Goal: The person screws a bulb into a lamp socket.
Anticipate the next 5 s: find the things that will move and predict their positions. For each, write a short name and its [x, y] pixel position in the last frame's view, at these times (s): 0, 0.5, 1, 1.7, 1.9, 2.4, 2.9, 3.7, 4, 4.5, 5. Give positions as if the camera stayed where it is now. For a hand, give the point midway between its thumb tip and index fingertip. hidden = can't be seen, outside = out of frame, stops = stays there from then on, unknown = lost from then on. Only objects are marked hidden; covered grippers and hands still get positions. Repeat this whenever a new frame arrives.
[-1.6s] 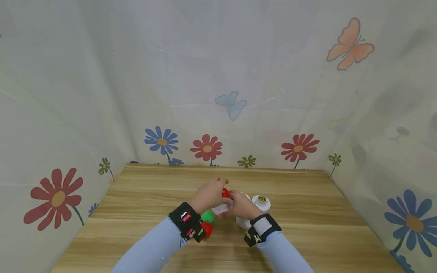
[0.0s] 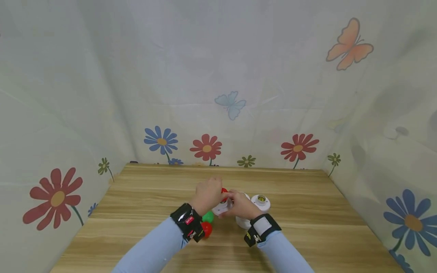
white lamp socket: [221, 208] [222, 208] [222, 208] [222, 208] [222, 208] [223, 209] [223, 209] [221, 209] [221, 208] [222, 209] [230, 199]
left hand: [227, 189] [228, 193] [228, 190] [229, 191] [229, 191] [229, 194] [229, 194] [227, 195] [215, 179] [177, 189] [176, 196]
right hand: [222, 205] [223, 205] [222, 205] [223, 204] [222, 205] [223, 206] [222, 204] [221, 205] [222, 205] [223, 204] [233, 195]

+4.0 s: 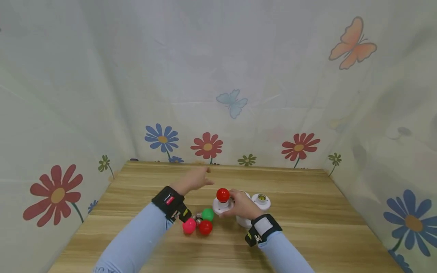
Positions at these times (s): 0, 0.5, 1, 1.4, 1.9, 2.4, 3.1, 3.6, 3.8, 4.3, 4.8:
red light bulb: [223, 195] [224, 195] [233, 187] [277, 164] [292, 193] stops
white lamp socket: [222, 207] [223, 207] [231, 198] [272, 171] [287, 201] stops
white lamp socket: [243, 221] [243, 221] [243, 221] [243, 221] [243, 221] [243, 221] [243, 221] [243, 221] [245, 217] [241, 215] [234, 184]
left hand: [216, 178] [178, 187] [176, 194] [176, 194] [174, 197] stops
right hand: [223, 204] [224, 202] [234, 194] [273, 170] [289, 199] [302, 179] [267, 202] [255, 207] [249, 211] [245, 212] [236, 184]

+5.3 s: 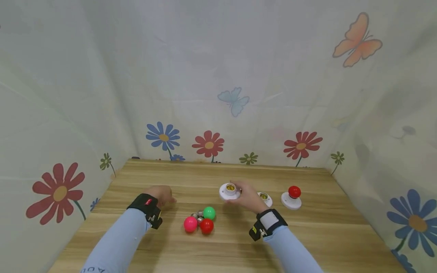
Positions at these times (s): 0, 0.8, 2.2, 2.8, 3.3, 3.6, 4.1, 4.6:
white lamp socket: [229, 191] [230, 192] [227, 196] [229, 199] stops
red light bulb: [206, 226] [206, 226] [226, 175] [228, 187] stops
left hand: [177, 201] [215, 209] [233, 173] [234, 185] stops
right hand: [231, 190] [231, 190] [226, 195] stops

